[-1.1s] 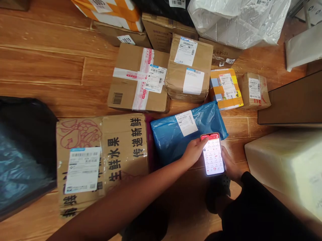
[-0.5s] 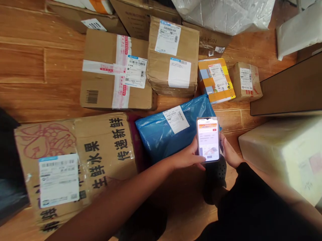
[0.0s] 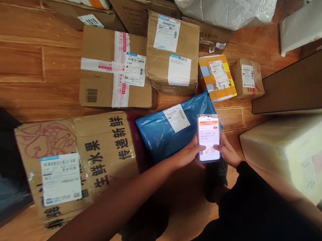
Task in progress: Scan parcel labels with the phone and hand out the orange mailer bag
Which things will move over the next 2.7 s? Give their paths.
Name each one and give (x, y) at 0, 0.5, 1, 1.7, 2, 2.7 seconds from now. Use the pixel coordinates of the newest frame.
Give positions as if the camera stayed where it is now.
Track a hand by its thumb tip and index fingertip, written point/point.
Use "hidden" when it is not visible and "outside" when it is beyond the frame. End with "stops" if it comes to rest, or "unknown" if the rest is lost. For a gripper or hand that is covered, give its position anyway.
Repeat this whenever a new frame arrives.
left hand: (208, 149)/(205, 128) (207, 154)/(204, 128) (207, 161)/(205, 130) (202, 157)/(202, 129) stops
right hand: (212, 145)/(210, 133) (209, 153)/(209, 133) (212, 138)/(209, 134) (218, 137)/(208, 139) (216, 138)/(209, 139) (215, 135)/(212, 137)

